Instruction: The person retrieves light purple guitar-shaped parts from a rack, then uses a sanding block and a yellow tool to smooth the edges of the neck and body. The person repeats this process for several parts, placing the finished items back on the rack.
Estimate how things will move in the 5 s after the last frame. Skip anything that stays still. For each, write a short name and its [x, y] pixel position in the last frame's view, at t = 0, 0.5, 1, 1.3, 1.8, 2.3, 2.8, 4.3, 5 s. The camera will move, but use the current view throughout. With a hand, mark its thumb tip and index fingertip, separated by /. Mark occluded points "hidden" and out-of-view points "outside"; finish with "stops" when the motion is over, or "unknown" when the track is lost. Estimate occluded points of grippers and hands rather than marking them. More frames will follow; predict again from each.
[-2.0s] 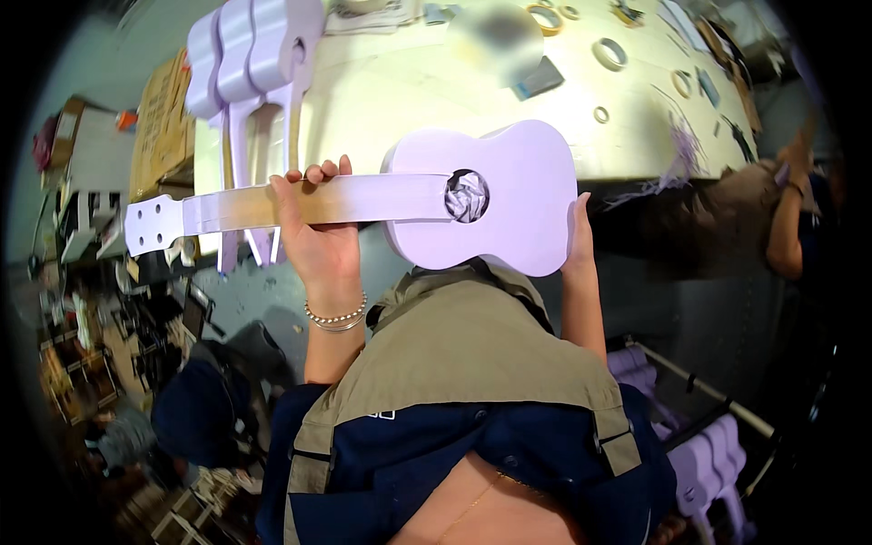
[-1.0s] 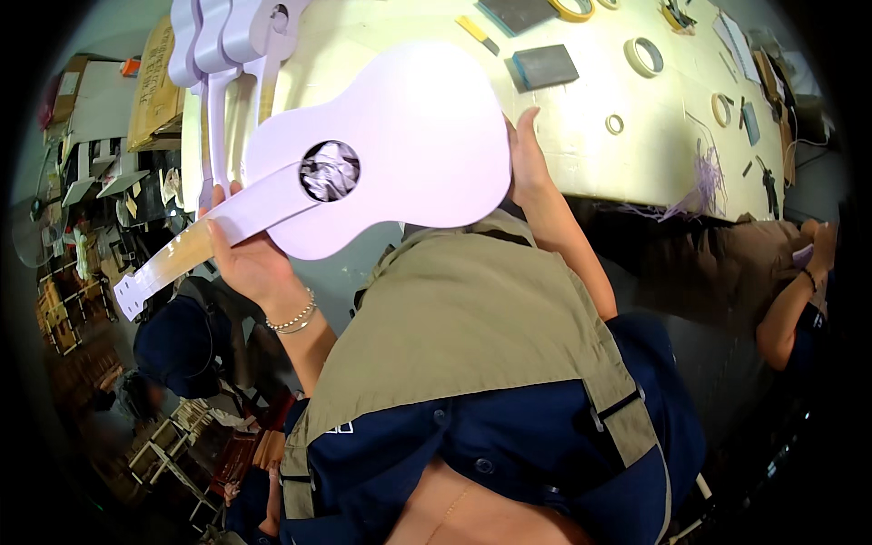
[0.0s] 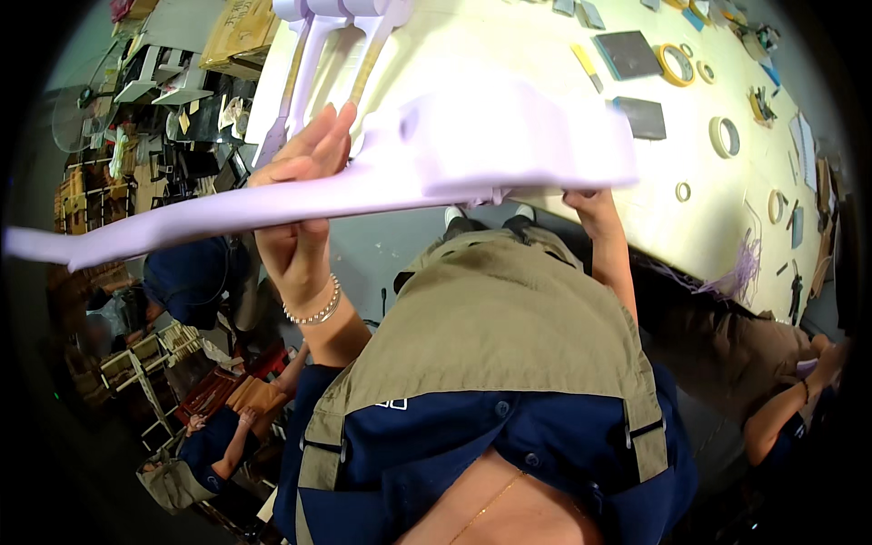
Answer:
light purple ukulele: [429, 157] [414, 173] [375, 191] [399, 197] [403, 188] [377, 190] [433, 145] [435, 122] [446, 131]
left hand: [308, 210]/[295, 123] [296, 257]/[284, 146] [255, 232]/[268, 194] [326, 212]/[342, 196] [326, 215]/[341, 199] [273, 185]/[278, 175] [379, 125]/[351, 73] [315, 98]/[340, 84] [335, 110]/[347, 89]
right hand: [574, 181]/[573, 149] [558, 168]/[566, 134] [553, 175]/[558, 129] [487, 252]/[507, 126] [506, 219]/[510, 121] [512, 193]/[550, 107] [516, 180]/[548, 97] [637, 185]/[592, 143] [624, 186]/[578, 159]

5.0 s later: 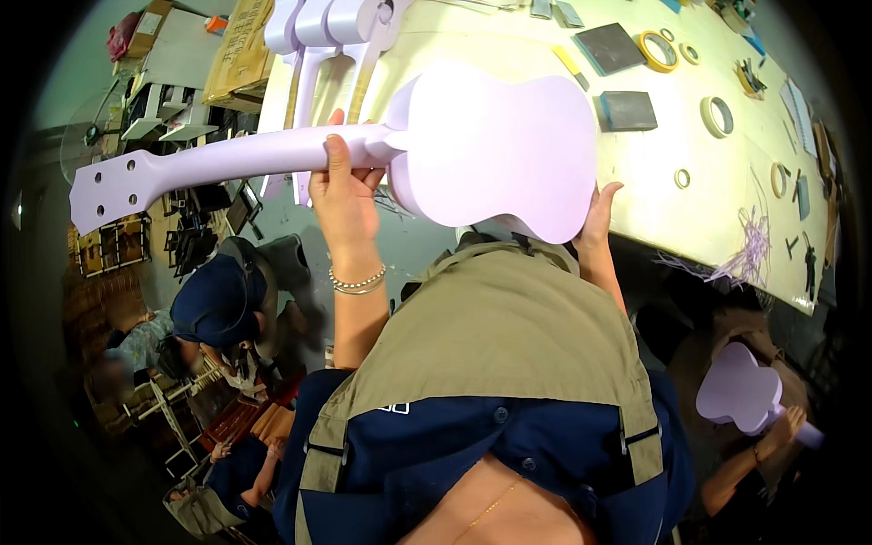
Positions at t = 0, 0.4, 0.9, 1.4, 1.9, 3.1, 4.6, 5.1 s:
light purple ukulele: [436, 147] [437, 156] [442, 157] [455, 157] [482, 137] [433, 131] [443, 75] [446, 47]
left hand: [326, 138]/[337, 117] [348, 136]/[346, 113] [348, 137]/[321, 111] [367, 162]/[363, 104] [325, 134]/[360, 90] [279, 135]/[277, 71] [432, 25]/outside outside
right hand: [620, 181]/[572, 160] [592, 191]/[582, 163] unknown

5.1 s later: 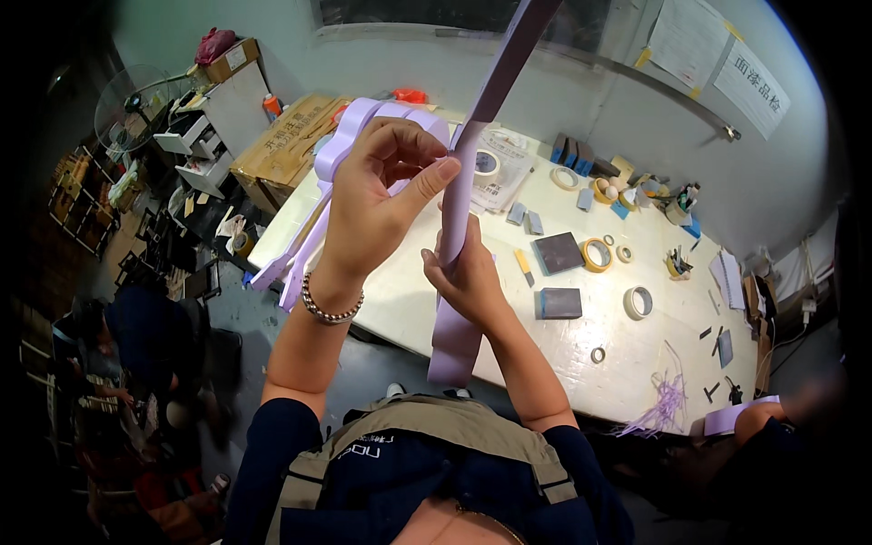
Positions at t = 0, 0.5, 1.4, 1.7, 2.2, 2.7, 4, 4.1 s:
light purple ukulele: [454, 238] [448, 239] [478, 267] [475, 253] [477, 282] [457, 287] [471, 278] [464, 291]
purple masking tape strip: hidden hidden [414, 319] [392, 322] [280, 210] [396, 350] [278, 351] [273, 363]
left hand: [453, 168]/[440, 155] [436, 163]/[422, 159] [364, 359]/[349, 364] [301, 355]/[305, 357] [111, 306]/[113, 311] [143, 354]/[142, 349] [243, 368]/[247, 373] [302, 357]/[304, 363]
right hand: [427, 257]/[450, 210] [420, 256]/[448, 208] [486, 180]/[493, 163] [488, 181]/[491, 163] [507, 229]/[477, 198] [514, 246]/[483, 223] [508, 243]/[513, 211] [497, 255]/[500, 220]

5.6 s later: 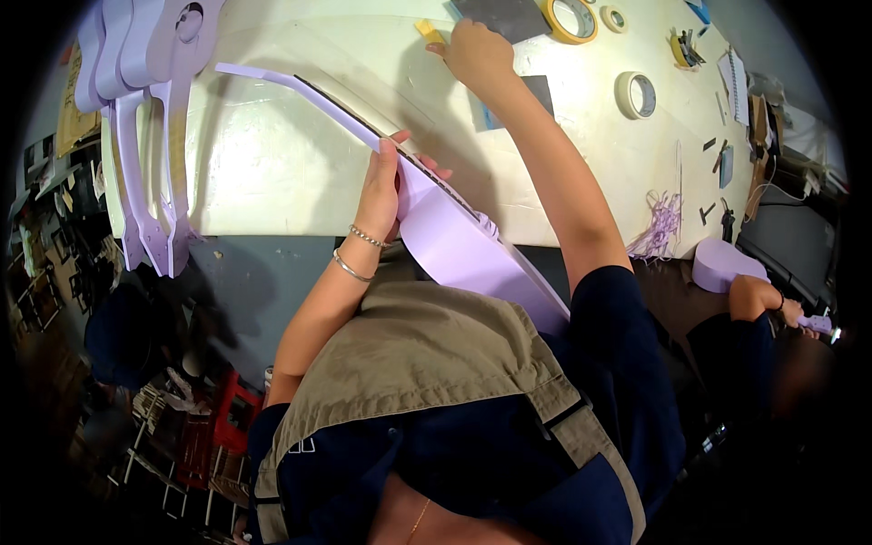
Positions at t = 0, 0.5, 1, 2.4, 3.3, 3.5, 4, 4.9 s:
yellow-handled scraper knife: [429, 33] [450, 74] [418, 111] [316, 50] [373, 83] [368, 78] [405, 112] [460, 165]
left hand: [382, 137]/[411, 134] [419, 168]/[397, 132] [397, 156]/[412, 146] [388, 153]/[406, 132] [383, 151]/[405, 131] [379, 154]/[408, 131] stops
right hand: [437, 44]/[458, 42] [438, 75]/[437, 78] [409, 133]/[404, 126] [317, 68]/[311, 69] [374, 104]/[365, 102] [373, 103]/[364, 101] [416, 132]/[405, 130] [468, 175]/[454, 172]

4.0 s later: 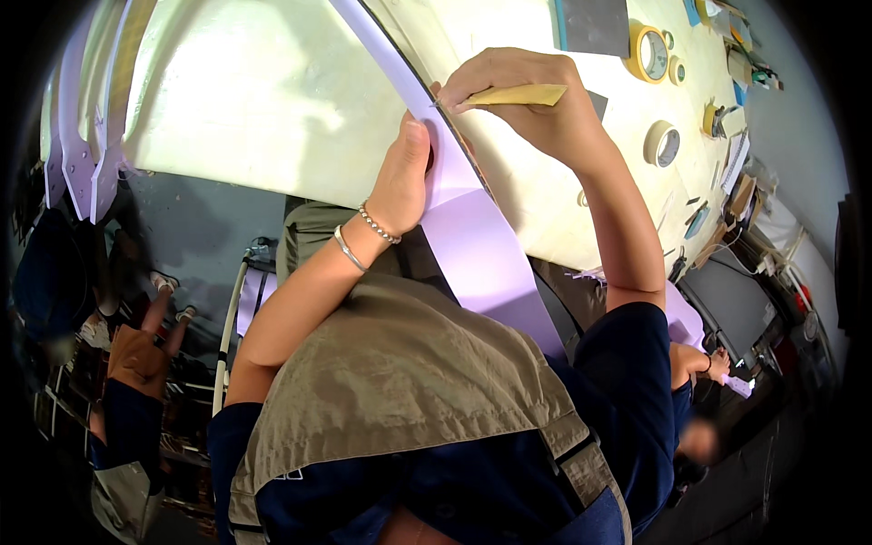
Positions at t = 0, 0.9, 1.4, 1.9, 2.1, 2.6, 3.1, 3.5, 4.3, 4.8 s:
light purple ukulele: [456, 204] [458, 206] [458, 206] [451, 208] [450, 208] [454, 210] [454, 204] [459, 209] [461, 201] [678, 111]
yellow-handled scraper knife: [507, 97] [548, 192] [534, 19] stops
gray and blue sanding block: [597, 106] [597, 106] [562, 106] [538, 180] [531, 183] [515, 157] [469, 85] [401, 12] [519, 170] [657, 276]
left hand: [411, 125]/[434, 90] [411, 121]/[430, 88] [472, 167]/[427, 83] [426, 112]/[428, 87] [418, 108]/[429, 88] [415, 109]/[435, 92] [412, 113]/[452, 113] [421, 121]/[448, 112] [435, 125]/[441, 105] [718, 305]/[756, 275]
right hand: [476, 111]/[466, 105] [515, 184]/[505, 178] [553, 116]/[555, 73] [519, 191]/[525, 129] [516, 186]/[517, 136] [491, 172]/[507, 127] [436, 76]/[460, 43] outside [511, 131]/[518, 96] [684, 268]/[678, 239]

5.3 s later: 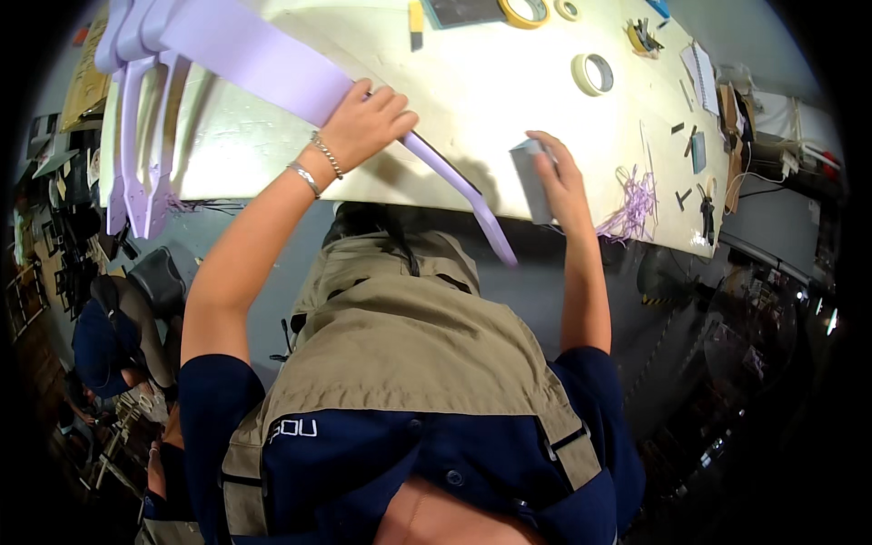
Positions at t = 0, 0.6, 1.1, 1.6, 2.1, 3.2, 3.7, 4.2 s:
light purple ukulele: [316, 93] [344, 95] [347, 95] [341, 90] stops
yellow-handled scraper knife: [416, 23] [416, 23] [416, 23] [416, 23] [416, 23] [419, 50] [394, 56] [410, 64]
gray and blue sanding block: [537, 180] [503, 162] [494, 159] [437, 112] [391, 82] [463, 92] stops
left hand: [392, 121]/[401, 117] [320, 50]/[319, 35] [311, 42]/[310, 39] [325, 41]/[315, 41] [317, 44]/[310, 42] stops
right hand: [538, 155]/[532, 134] [493, 173]/[492, 146] [481, 176]/[485, 146] [414, 119]/[420, 94] [379, 90]/[389, 67] [399, 70]/[394, 69] [380, 77]/[373, 72] [394, 85]/[385, 82]

